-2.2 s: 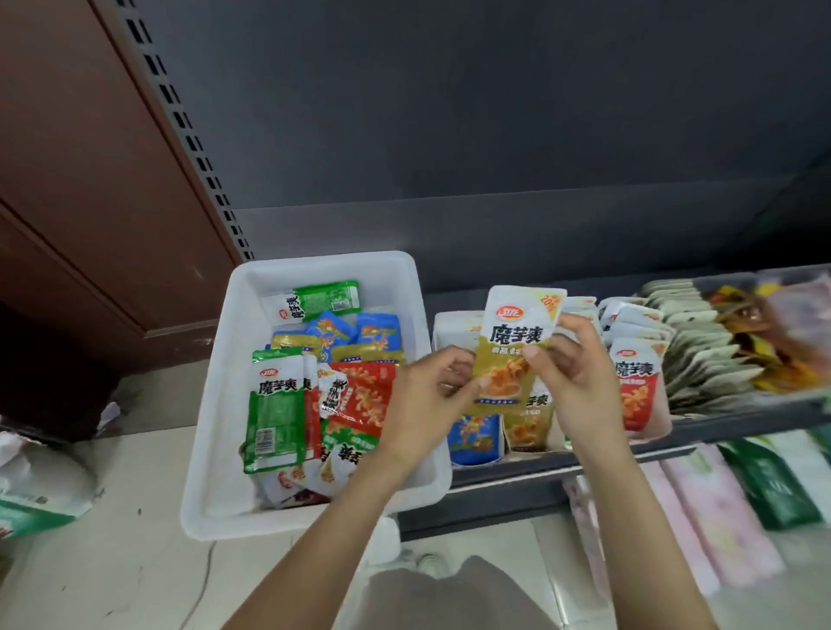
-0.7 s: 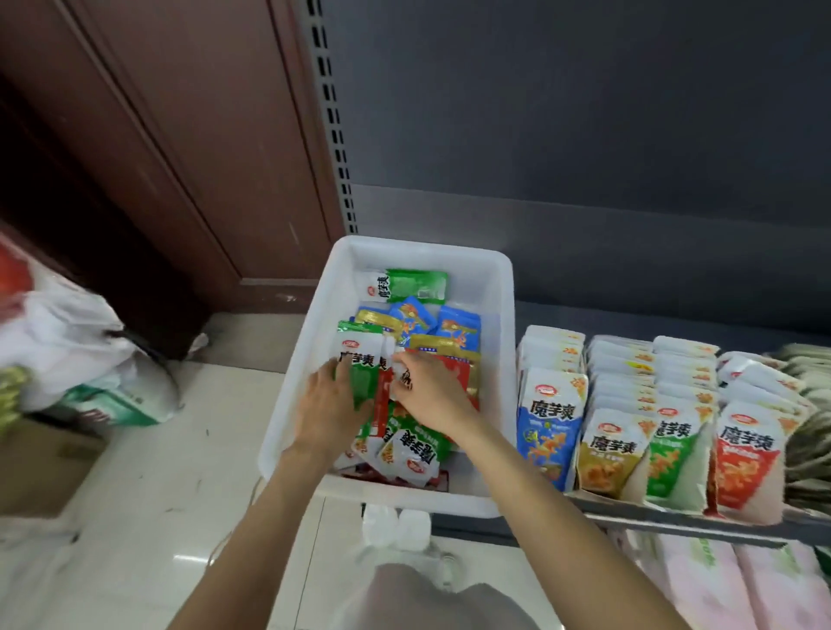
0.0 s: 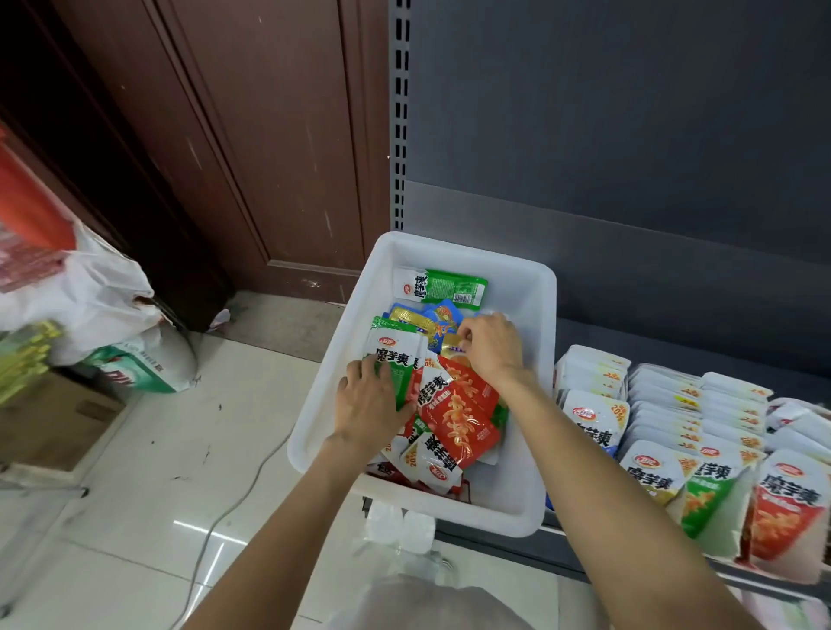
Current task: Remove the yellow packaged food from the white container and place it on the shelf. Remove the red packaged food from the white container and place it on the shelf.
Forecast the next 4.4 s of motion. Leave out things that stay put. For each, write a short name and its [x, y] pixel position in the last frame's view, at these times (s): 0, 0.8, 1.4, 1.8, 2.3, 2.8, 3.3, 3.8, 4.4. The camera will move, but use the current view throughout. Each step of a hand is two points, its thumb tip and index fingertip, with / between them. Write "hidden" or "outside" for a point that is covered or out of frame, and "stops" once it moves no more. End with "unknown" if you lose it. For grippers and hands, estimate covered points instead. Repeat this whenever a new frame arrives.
yellow snack packet: [454, 346] [497, 293] [684, 457] [685, 487] [643, 490] [650, 494] stops
red snack packet: [452, 405] [452, 405] [452, 405] [452, 405] [452, 405] [435, 402] [517, 398] outside [796, 521]
left hand: [418, 391]/[388, 354] [460, 319]/[473, 325] [646, 466]/[666, 446] [645, 484]/[649, 474] [566, 425]/[563, 414] [419, 408]/[415, 376] [511, 407]/[512, 378] [752, 514]/[774, 490] [776, 568]/[764, 531]
right hand: [462, 335]/[458, 334] [527, 327]/[529, 330] [751, 452]/[795, 424] [757, 493]/[763, 478] [692, 481]/[698, 456] [455, 422]/[459, 368] [544, 399]/[573, 365] outside outside

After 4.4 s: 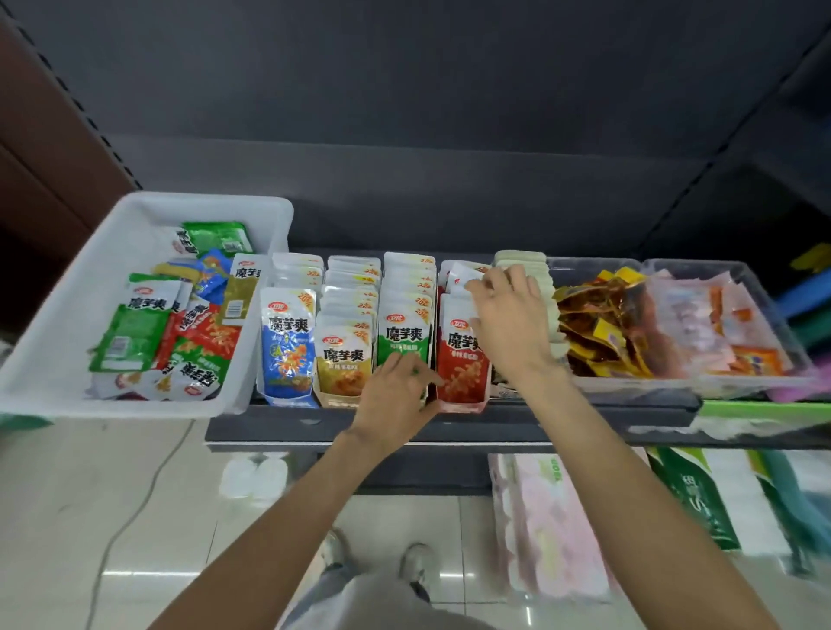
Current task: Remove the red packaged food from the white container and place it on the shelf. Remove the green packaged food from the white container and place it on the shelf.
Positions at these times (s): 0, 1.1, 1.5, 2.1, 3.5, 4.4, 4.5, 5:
red snack packet: [462, 356] [434, 351] [434, 351] [434, 351] hidden hidden hidden hidden
red snack packet: [208, 327] [194, 327] [197, 310] [169, 328] [435, 356] stops
green snack packet: [138, 323] [138, 323] [138, 323] [138, 323] [138, 323] [151, 295] [131, 286] [154, 316]
left hand: [445, 394]/[445, 371] [158, 341]/[161, 298] [160, 331]/[157, 297] [147, 332]/[160, 311] [288, 353]/[294, 353] [123, 307]/[132, 303] [113, 302]/[124, 300] [146, 326]/[151, 319]
right hand: [481, 320]/[480, 291] [197, 319]/[205, 297] [189, 278]/[205, 275] [199, 317]/[203, 302] [395, 327]/[387, 311] [149, 317]/[171, 296] [145, 296]/[175, 271] [169, 292]/[176, 275]

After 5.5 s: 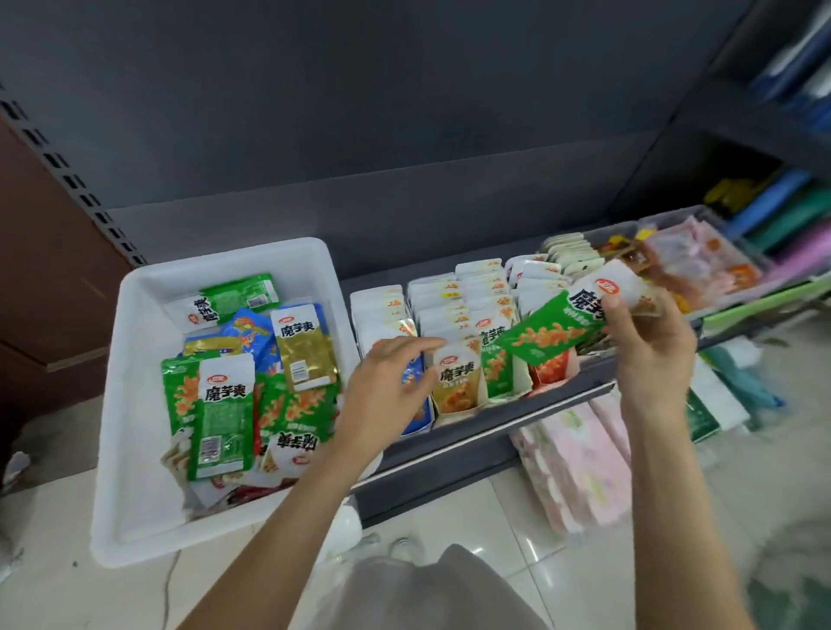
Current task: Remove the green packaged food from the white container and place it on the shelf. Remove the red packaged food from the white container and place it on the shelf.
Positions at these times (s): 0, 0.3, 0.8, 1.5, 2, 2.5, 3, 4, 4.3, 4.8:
green snack packet: [571, 316] [514, 343] [496, 355] [496, 355] [496, 355] hidden hidden hidden hidden hidden
green snack packet: [222, 416] [222, 416] [222, 416] [228, 394] [226, 367] [527, 330] [500, 356] stops
red snack packet: hidden hidden hidden hidden hidden [243, 400] [243, 400] [246, 384] [237, 369] [234, 362]
left hand: [439, 366]/[445, 341] [451, 361]/[455, 328] [383, 350]/[382, 336] [265, 423]/[203, 392] [203, 377]/[218, 362] [434, 365]/[438, 346] [445, 382]/[453, 356] [268, 408]/[216, 382] [252, 384]/[236, 385] [205, 378]/[212, 361]
right hand: [606, 291]/[613, 292] [522, 308]/[522, 301] [519, 316]/[513, 297] [263, 401]/[250, 377] [243, 347]/[250, 327] [548, 327]/[546, 312] [508, 337]/[512, 321] [290, 400]/[268, 371] [276, 383]/[259, 358] [263, 335]/[270, 314]

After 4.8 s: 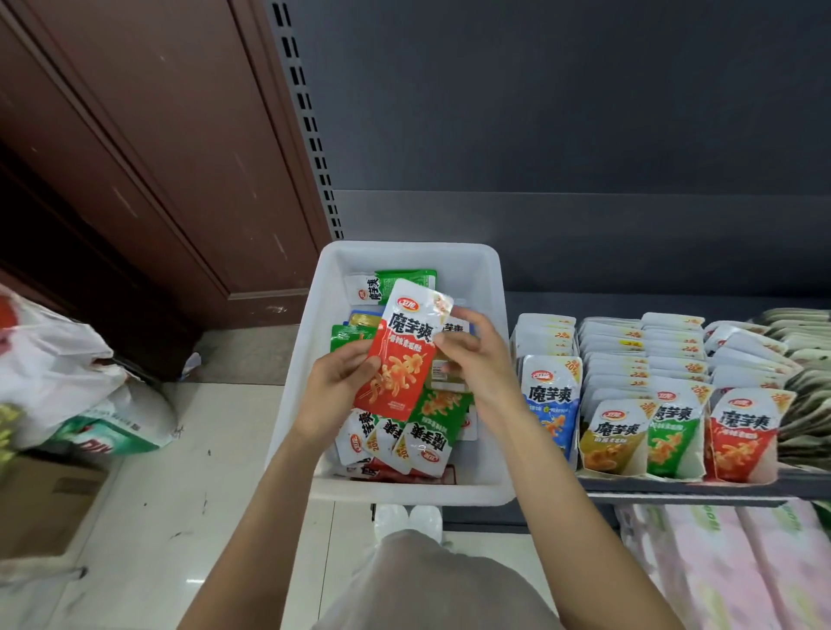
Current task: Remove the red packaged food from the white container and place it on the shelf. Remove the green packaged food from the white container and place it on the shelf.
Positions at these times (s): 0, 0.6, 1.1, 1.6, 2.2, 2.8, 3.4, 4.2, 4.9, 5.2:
red snack packet: [404, 349] [806, 427] [747, 439] stops
green snack packet: [436, 429] [436, 429] [436, 429] hidden hidden [405, 408] [513, 343] [708, 423] [677, 435] [677, 435]
left hand: [378, 356]/[387, 343] [685, 421]/[694, 408] [706, 474]/[729, 443] [514, 361]/[518, 356] [430, 439]/[400, 376] [393, 392]/[385, 389] [490, 366]/[485, 346] [622, 459]/[623, 440] [587, 411]/[585, 408] [386, 406]/[382, 374]
right hand: [436, 333]/[444, 314] outside [786, 444]/[794, 428] [602, 405]/[589, 380] [452, 423]/[433, 375] [410, 413]/[407, 360] [512, 338]/[509, 329] [729, 410]/[732, 402] [685, 398]/[683, 375] [435, 414]/[424, 390]

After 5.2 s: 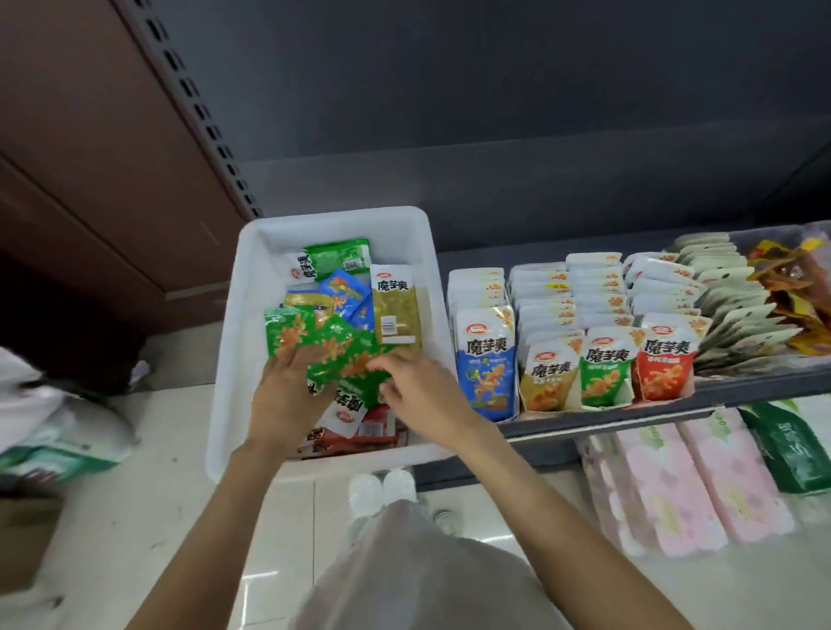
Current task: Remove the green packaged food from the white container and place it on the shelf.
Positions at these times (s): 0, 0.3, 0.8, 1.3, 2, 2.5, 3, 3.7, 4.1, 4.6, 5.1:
green snack packet: [356, 386] [349, 386] [357, 315] [427, 325] [636, 356] [606, 368] [606, 368] [606, 368] hidden hidden hidden
green snack packet: hidden hidden hidden hidden [361, 395] [361, 395] [330, 390] [360, 316] [539, 367] [638, 369] [616, 365]
left hand: [332, 382]/[323, 351] [351, 413]/[326, 356] [310, 326]/[297, 304] [394, 358]/[387, 332] [548, 406]/[554, 390] [550, 370]/[535, 381] [323, 399]/[312, 357] [340, 343]/[339, 320] [490, 390]/[492, 372] [564, 409]/[568, 400] [558, 406]/[560, 390]
right hand: [378, 382]/[365, 361] [379, 378]/[335, 346] [351, 307]/[357, 297] [435, 315]/[443, 288] [669, 334]/[669, 324] [637, 337]/[645, 319] [342, 389]/[326, 360] [372, 324]/[373, 329] [589, 351]/[583, 331] [673, 344]/[660, 340] [648, 358]/[674, 338]

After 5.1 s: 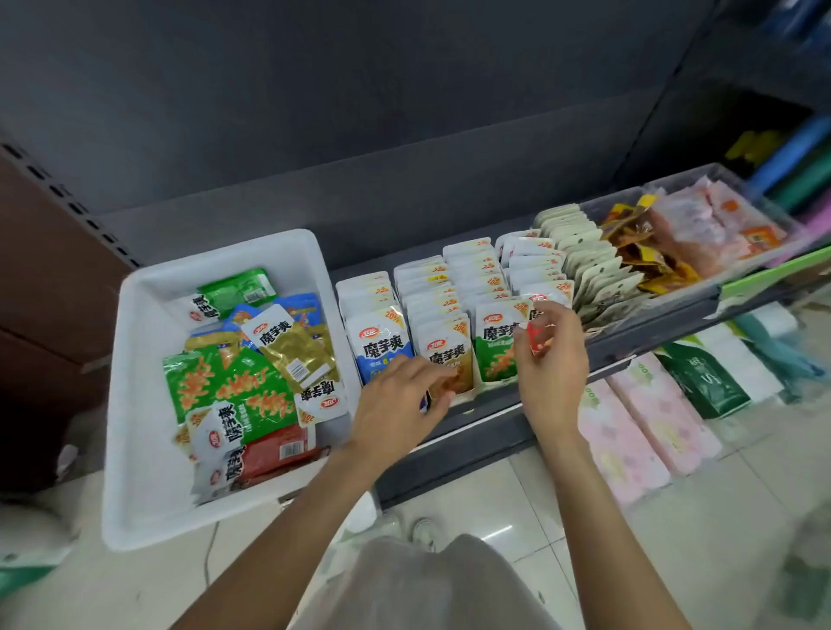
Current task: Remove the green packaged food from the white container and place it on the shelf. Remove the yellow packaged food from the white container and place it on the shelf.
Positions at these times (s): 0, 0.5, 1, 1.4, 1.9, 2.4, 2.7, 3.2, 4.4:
yellow snack packet: [287, 347] [287, 347] [278, 340] [278, 334] [461, 327] [445, 353] [439, 352] [428, 346] [428, 346]
yellow snack packet: [321, 388] [321, 388] [321, 388] [321, 388] [321, 388] [321, 388] [321, 388] [321, 388] [272, 327]
left hand: [450, 388]/[453, 373] [242, 428]/[228, 392] [262, 409]/[259, 377] [271, 366]/[268, 344] [435, 348]/[436, 340] [417, 319]/[416, 323] [418, 330]/[417, 311] [278, 339]/[283, 322] [264, 349]/[260, 328]
right hand: [519, 326]/[535, 304] [266, 398]/[257, 378] [286, 347]/[283, 335] [292, 350]/[290, 324] [473, 321]/[472, 295] [461, 347]/[459, 324] [455, 358]/[446, 331] [408, 343]/[392, 325] [288, 328]/[294, 314]

